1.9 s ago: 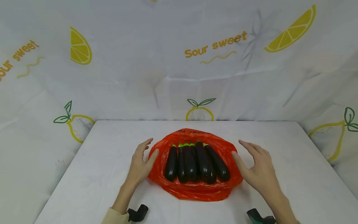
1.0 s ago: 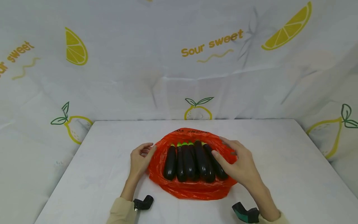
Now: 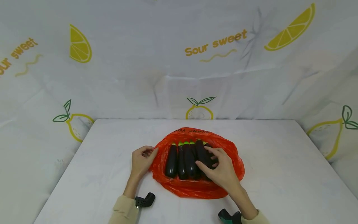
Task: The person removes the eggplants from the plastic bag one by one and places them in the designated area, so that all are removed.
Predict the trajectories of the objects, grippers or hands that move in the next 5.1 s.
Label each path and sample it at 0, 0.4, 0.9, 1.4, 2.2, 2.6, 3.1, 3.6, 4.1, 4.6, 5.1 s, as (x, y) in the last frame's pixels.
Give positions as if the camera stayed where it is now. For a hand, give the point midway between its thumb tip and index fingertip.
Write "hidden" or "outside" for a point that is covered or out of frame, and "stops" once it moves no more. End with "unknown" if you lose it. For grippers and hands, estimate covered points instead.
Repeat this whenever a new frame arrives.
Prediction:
dark purple eggplant: (203, 157) (203, 155) (203, 155) (205, 154) (217, 150) (227, 146) (240, 143) (246, 143) (246, 145) (246, 147) (246, 149)
right hand: (205, 156) (205, 155) (206, 156) (210, 158) (222, 154) (233, 151) (247, 146) (252, 146) (252, 147) (252, 150) (253, 152)

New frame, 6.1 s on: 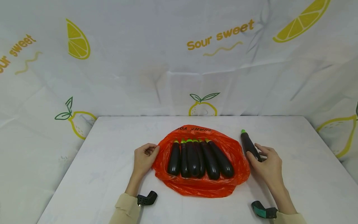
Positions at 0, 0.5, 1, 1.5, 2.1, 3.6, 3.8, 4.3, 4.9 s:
right hand: (258, 150) (257, 148) (249, 145) (236, 145) (214, 149) (196, 159) (196, 159) (195, 160) (196, 162)

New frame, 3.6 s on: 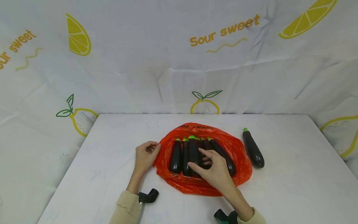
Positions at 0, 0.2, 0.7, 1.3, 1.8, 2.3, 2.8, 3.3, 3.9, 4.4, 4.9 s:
dark purple eggplant: (194, 155) (194, 155) (192, 154) (192, 155) (196, 153) (204, 151) (214, 148) (225, 144) (245, 139) (260, 136) (266, 141)
right hand: (198, 157) (198, 158) (197, 159) (198, 161) (202, 159) (211, 156) (221, 154) (232, 150) (252, 144) (268, 141) (275, 146)

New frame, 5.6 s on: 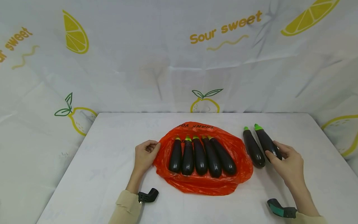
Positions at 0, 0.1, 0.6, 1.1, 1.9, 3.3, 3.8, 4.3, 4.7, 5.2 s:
right hand: (277, 148) (276, 148) (276, 149) (272, 149) (275, 148) (248, 150) (238, 153) (232, 158) (231, 160) (230, 162)

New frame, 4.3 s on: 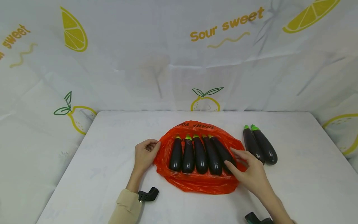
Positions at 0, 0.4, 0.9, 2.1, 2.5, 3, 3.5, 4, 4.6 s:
dark purple eggplant with pale stem: (223, 154) (224, 154) (224, 154) (225, 154) (224, 154) (223, 155) (222, 155) (222, 155) (232, 147)
right hand: (232, 157) (231, 159) (230, 161) (232, 160) (232, 161) (232, 162) (231, 164) (231, 164) (242, 158)

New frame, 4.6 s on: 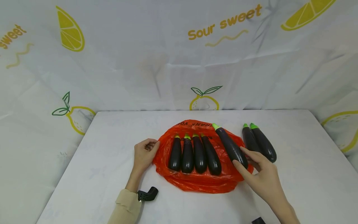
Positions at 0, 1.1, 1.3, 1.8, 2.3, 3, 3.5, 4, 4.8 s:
dark purple eggplant with pale stem: (231, 146) (259, 136) (261, 135) (273, 134) (276, 136) (277, 140) stops
right hand: (241, 157) (269, 145) (273, 144) (285, 142) (290, 144) (291, 146) (290, 148) stops

